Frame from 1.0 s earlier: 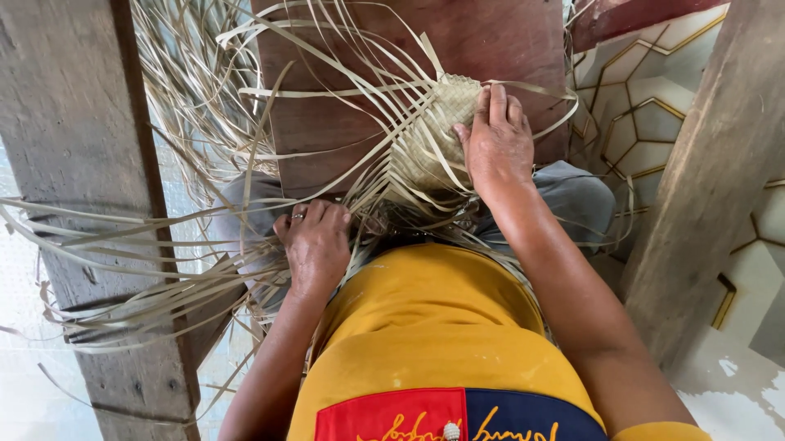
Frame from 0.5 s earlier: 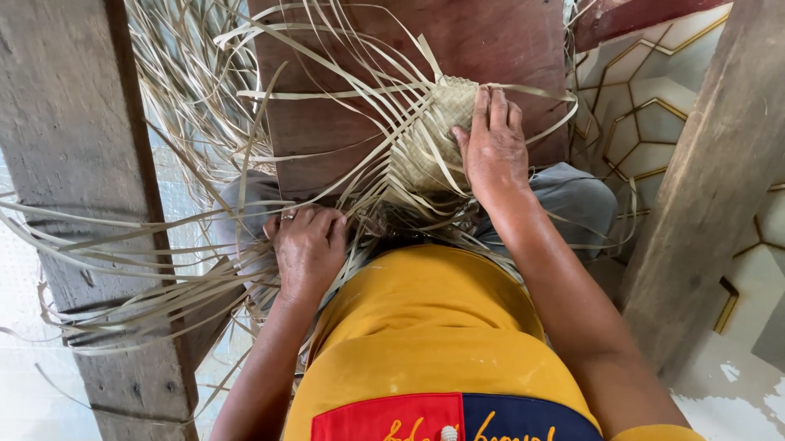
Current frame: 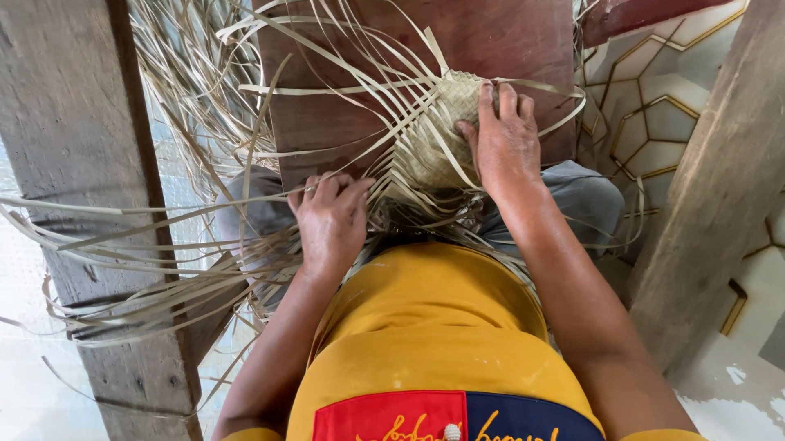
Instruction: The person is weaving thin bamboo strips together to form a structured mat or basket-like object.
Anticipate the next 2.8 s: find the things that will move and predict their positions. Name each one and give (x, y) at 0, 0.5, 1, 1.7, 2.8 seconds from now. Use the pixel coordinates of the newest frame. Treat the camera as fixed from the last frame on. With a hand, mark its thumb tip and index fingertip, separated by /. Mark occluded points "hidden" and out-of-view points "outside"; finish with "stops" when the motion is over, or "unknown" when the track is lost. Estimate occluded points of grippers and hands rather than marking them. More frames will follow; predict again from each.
left hand: (363, 191)/(368, 183) (382, 172)/(382, 170) (382, 171)/(380, 170) (386, 171)/(381, 174) (374, 172)/(377, 175)
right hand: (456, 129)/(486, 88) (455, 128)/(490, 85) (456, 130)/(495, 74) (452, 130)/(486, 85) (464, 122)/(484, 78)

